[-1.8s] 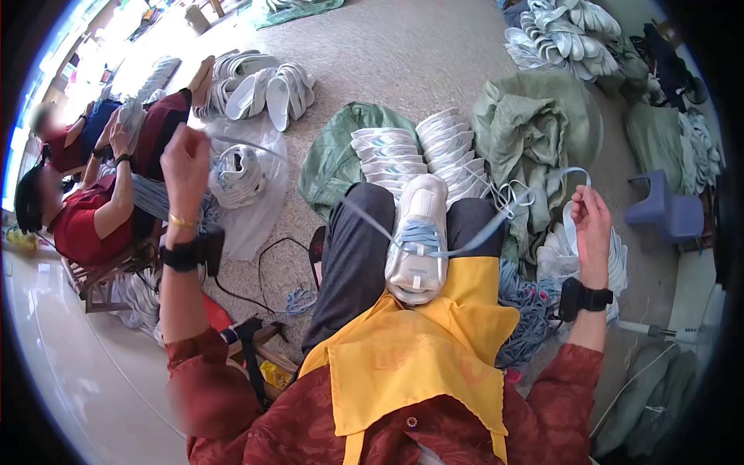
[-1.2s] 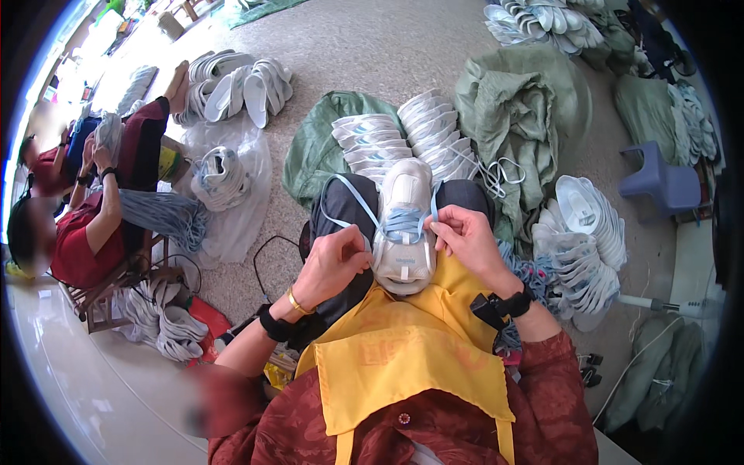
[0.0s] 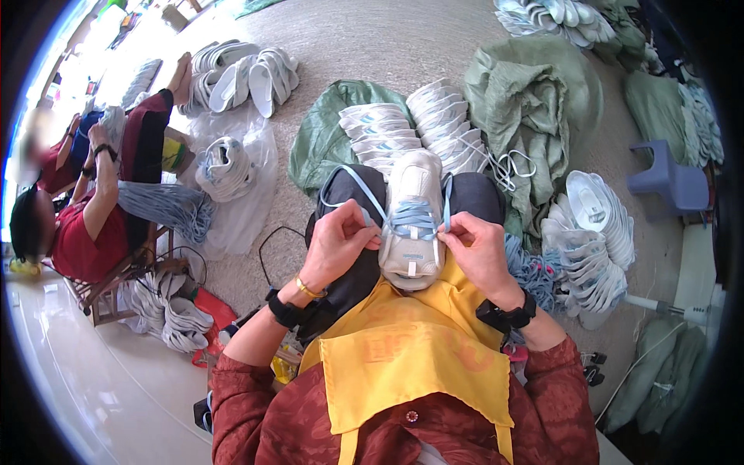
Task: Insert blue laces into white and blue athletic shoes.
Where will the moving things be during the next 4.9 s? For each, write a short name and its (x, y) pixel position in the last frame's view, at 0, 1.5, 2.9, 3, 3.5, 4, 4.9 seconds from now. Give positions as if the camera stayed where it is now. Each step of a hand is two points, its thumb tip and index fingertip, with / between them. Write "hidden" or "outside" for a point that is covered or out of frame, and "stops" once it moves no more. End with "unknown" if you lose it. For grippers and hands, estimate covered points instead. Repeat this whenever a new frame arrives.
left hand: (374, 229)/(360, 231) (387, 225)/(376, 222) (396, 242)/(382, 228) (394, 240)/(382, 227) (390, 239)/(384, 225) (386, 236)/(380, 220) (384, 235)/(377, 220)
right hand: (443, 233)/(444, 229) (450, 232)/(451, 229) (440, 247)/(448, 232) (445, 244)/(450, 231) (446, 246)/(441, 238) (404, 248)/(404, 241) (405, 234)/(404, 228)

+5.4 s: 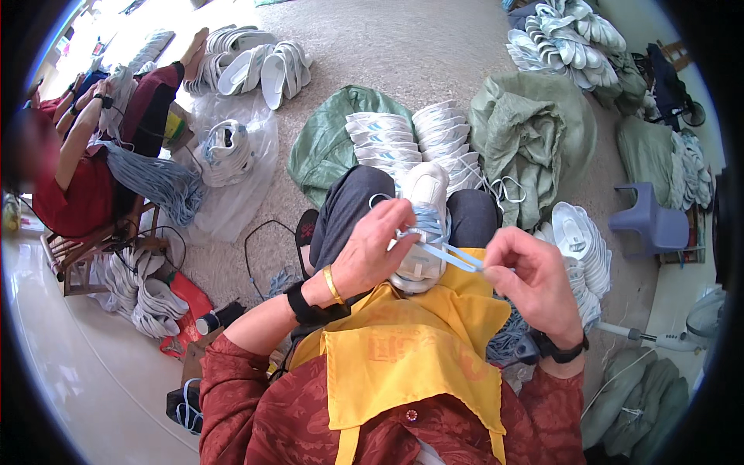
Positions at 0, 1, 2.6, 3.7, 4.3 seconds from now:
left hand: (414, 239)/(410, 226) (341, 231)/(338, 208) (396, 250)/(391, 237) (389, 255)/(382, 247) (315, 272)/(304, 269)
right hand: (481, 275)/(484, 270) (503, 273)/(502, 265) (454, 246)/(457, 231) (454, 250)/(453, 252) (450, 256)/(449, 241)

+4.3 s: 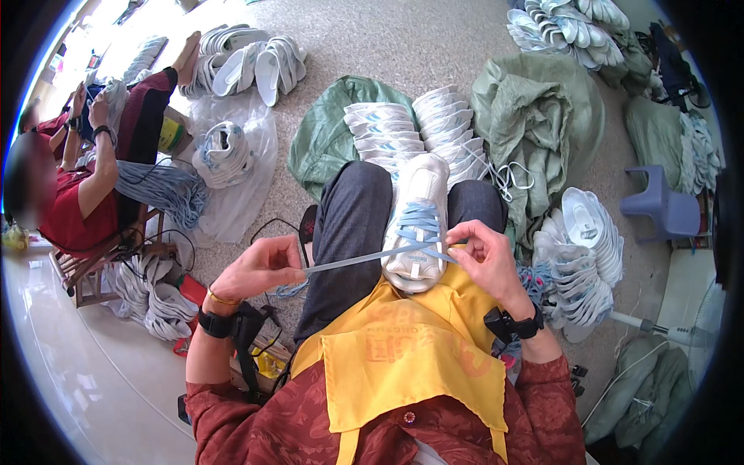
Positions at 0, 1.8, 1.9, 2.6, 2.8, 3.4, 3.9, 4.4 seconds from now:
left hand: (311, 276)/(299, 273) (228, 230)/(221, 229) (229, 228)/(222, 227) (336, 255)/(329, 252) (359, 257)/(353, 256) (374, 242)/(371, 242) (338, 249)/(332, 251) (384, 234)/(376, 235)
right hand: (451, 253)/(451, 237) (558, 267)/(556, 265) (557, 267)/(555, 266) (486, 247)/(482, 244) (463, 242)/(462, 240) (446, 246)/(447, 243) (446, 246)/(448, 242) (453, 246)/(454, 242)

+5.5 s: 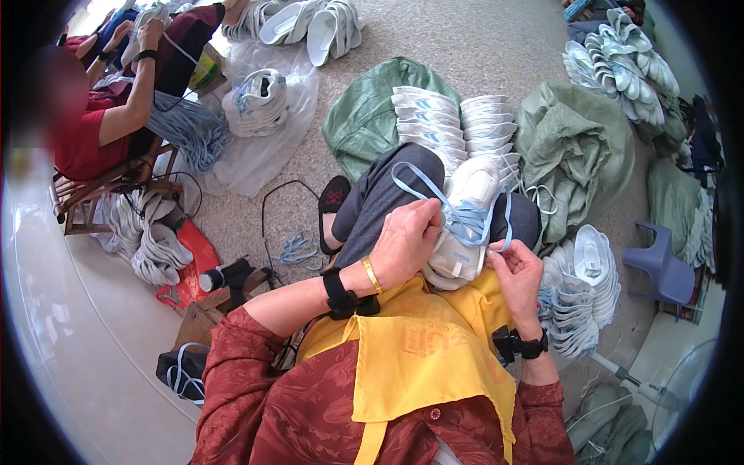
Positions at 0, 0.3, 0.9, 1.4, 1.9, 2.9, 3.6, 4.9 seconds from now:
light blue shoelace: (467, 221) (464, 220) (466, 220) (467, 219) (469, 212) (466, 209) (493, 226) (471, 215)
left hand: (435, 225)/(433, 221) (434, 227)/(431, 222) (435, 242)/(433, 229) (431, 240)/(436, 227) (439, 227)/(440, 216) (435, 224)/(433, 216) (477, 247)/(482, 236) (439, 222)/(442, 214)
right hand: (491, 254)/(492, 248) (490, 251)/(490, 245) (481, 262)/(491, 250) (484, 265)/(484, 251) (489, 244)/(491, 241) (467, 232)/(473, 228) (515, 232)/(516, 233) (483, 237)/(491, 233)

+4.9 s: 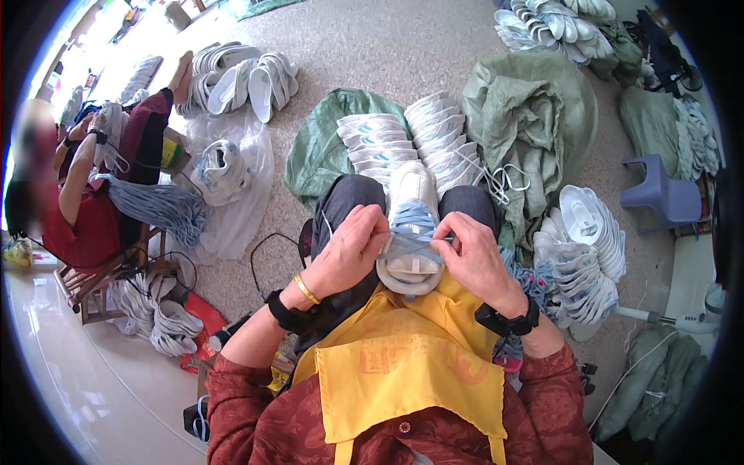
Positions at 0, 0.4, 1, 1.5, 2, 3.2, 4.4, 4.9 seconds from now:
left hand: (383, 240)/(382, 232) (383, 232)/(387, 222) (387, 239)/(383, 240) (384, 241)/(376, 225) (371, 266)/(368, 253) (305, 244)/(301, 243) (370, 243)/(363, 241) (371, 244)/(362, 245)
right hand: (433, 241)/(439, 234) (441, 252)/(441, 244) (447, 234)/(447, 237) (462, 235)/(462, 234) (454, 262)/(453, 253) (493, 264)/(495, 268) (448, 247)/(450, 245) (447, 250)/(449, 248)

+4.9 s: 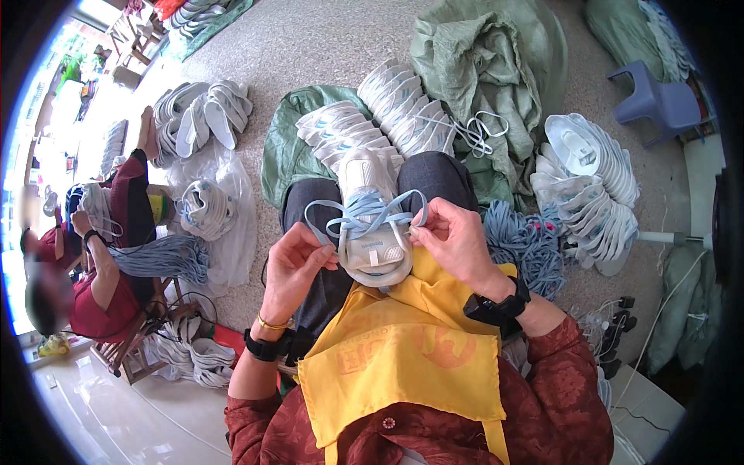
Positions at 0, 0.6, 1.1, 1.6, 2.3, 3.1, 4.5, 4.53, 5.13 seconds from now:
left hand: (330, 247)/(322, 250) (327, 244)/(320, 248) (335, 237)/(325, 242) (344, 238)/(334, 243) (347, 241)/(339, 242) stops
right hand: (414, 229)/(416, 227) (407, 226)/(409, 224) (411, 224)/(413, 222) (417, 223)/(418, 219) (417, 223)/(421, 220) (412, 233)/(409, 219) (365, 251)/(364, 243) (363, 249)/(363, 242) (401, 276)/(403, 278)

